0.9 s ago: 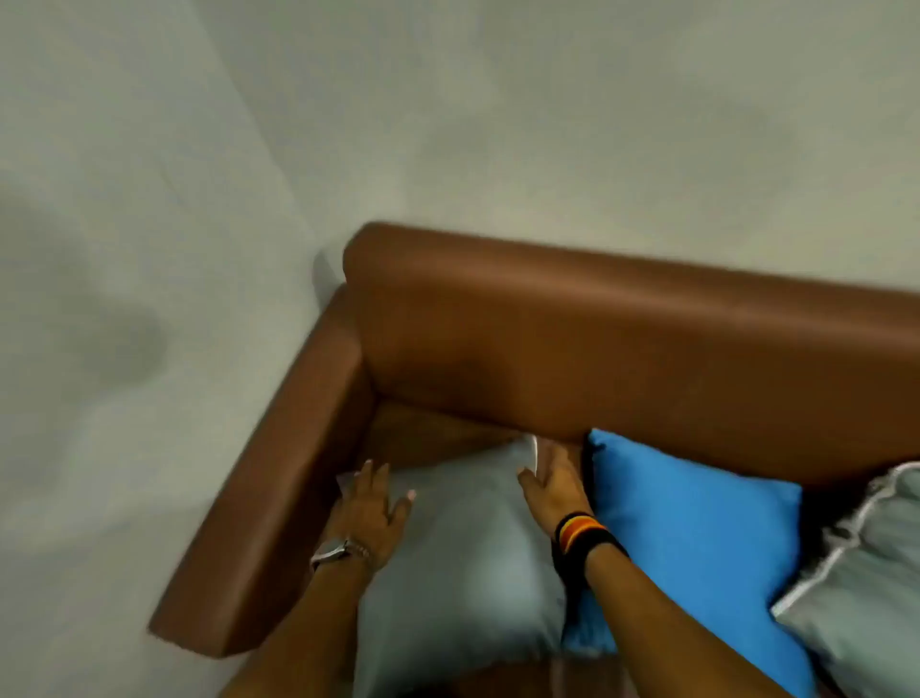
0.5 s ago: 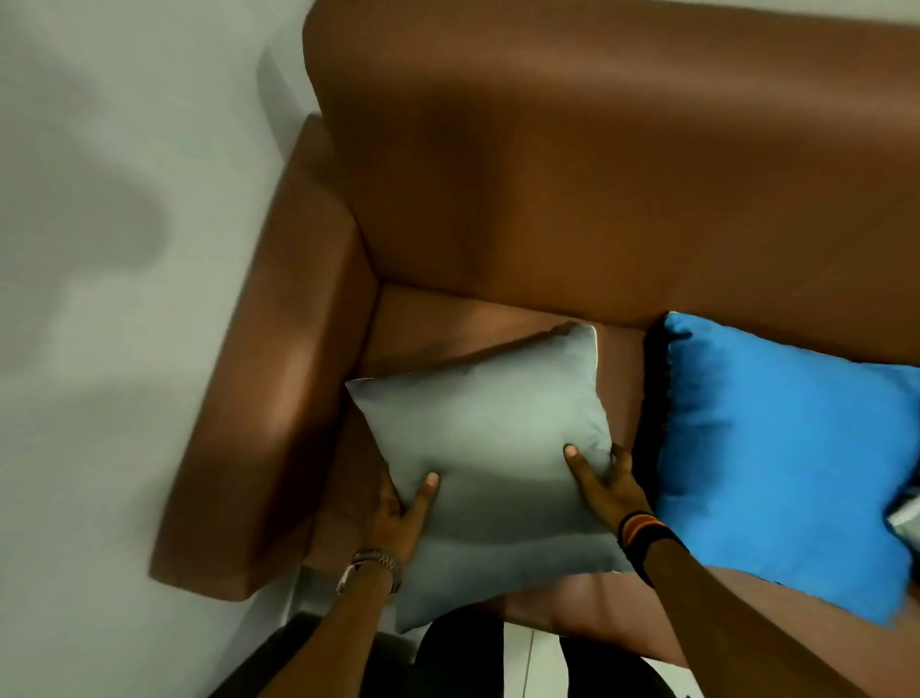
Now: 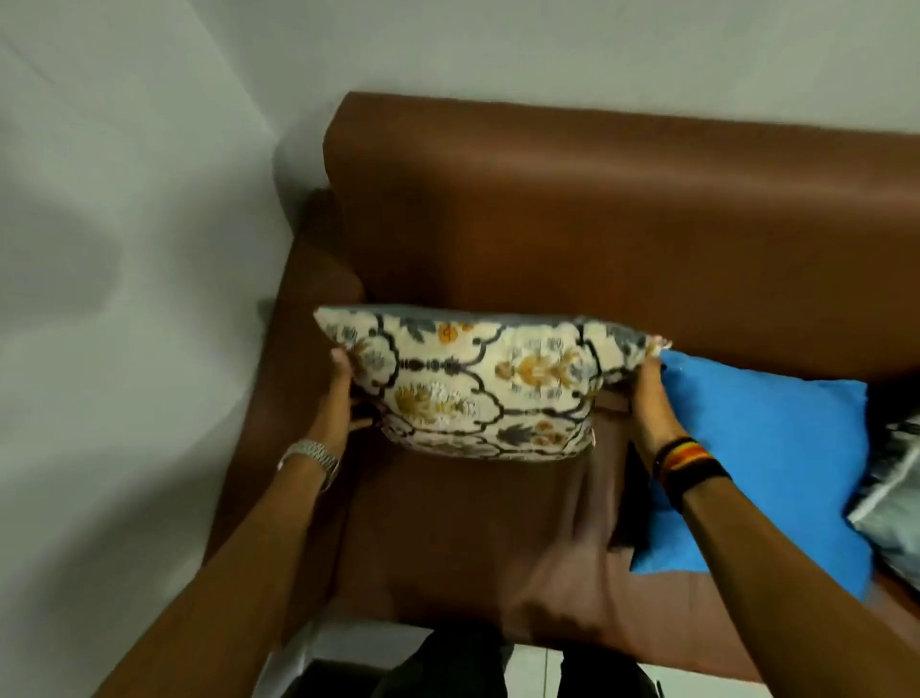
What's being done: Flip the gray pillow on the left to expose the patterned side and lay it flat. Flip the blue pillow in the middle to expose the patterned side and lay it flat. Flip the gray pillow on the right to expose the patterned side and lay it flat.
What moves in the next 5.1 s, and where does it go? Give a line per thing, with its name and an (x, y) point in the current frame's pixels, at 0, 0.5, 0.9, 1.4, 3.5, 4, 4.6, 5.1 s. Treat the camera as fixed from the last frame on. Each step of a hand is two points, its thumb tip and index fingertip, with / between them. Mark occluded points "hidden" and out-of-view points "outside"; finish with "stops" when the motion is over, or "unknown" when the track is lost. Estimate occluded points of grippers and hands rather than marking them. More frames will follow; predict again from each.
cream floral pillow with gray back: (486, 381) (493, 352) (472, 356) stops
blue pillow with fan pattern: (762, 468) (762, 468) (762, 468) (801, 486) (892, 384) stops
cream floral pillow with gray back: (891, 496) (891, 496) (891, 496) (891, 496) hidden (913, 379) outside outside
left hand: (341, 342)/(366, 352) (464, 380)/(394, 337) (672, 461)/(629, 436) (716, 445)/(683, 435) unknown
right hand: (649, 335)/(598, 350) (604, 354)/(622, 337) (803, 453)/(799, 462) outside/(857, 470) unknown

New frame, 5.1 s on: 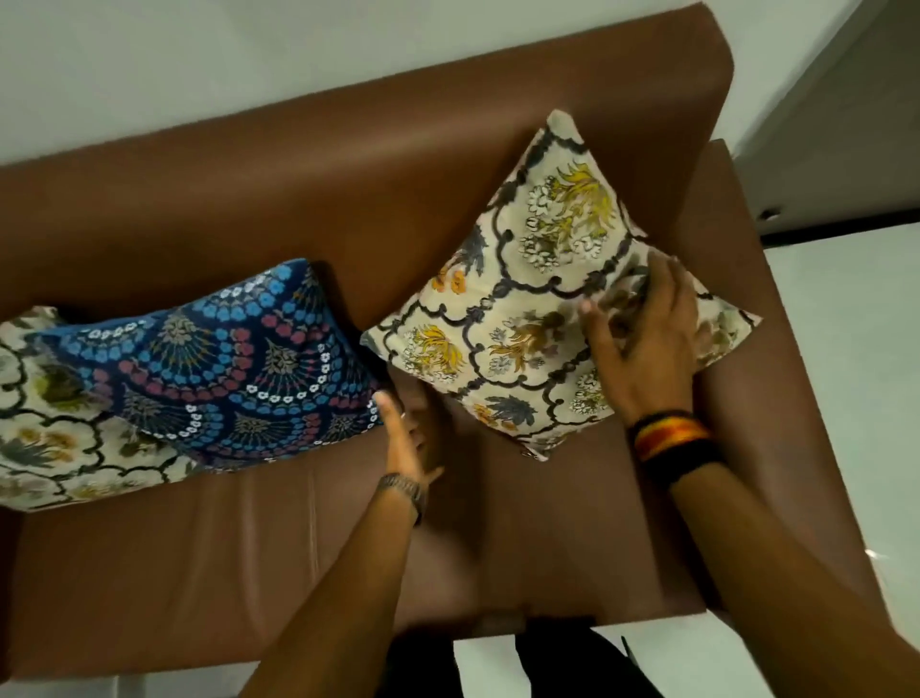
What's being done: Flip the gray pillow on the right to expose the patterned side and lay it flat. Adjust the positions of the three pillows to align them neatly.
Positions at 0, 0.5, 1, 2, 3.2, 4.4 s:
cream floral pillow with gray back: (43, 425) (43, 425) (43, 425) (48, 410) (68, 411) (68, 411)
blue pillow with fan pattern: (227, 371) (194, 374) (194, 364) (98, 387) (160, 382) (254, 364)
cream floral pillow with gray back: (543, 305) (596, 324) (596, 324) (596, 324) (596, 324) (552, 312)
left hand: (378, 393)/(409, 410) (172, 406)/(153, 419) (170, 410)/(259, 416) outside (113, 437)/(189, 437) (476, 348)/(492, 384)
right hand: (583, 297)/(650, 260) (258, 344)/(329, 334) (184, 326)/(266, 285) outside/(45, 375) (126, 308)/(247, 278) (572, 259)/(606, 247)

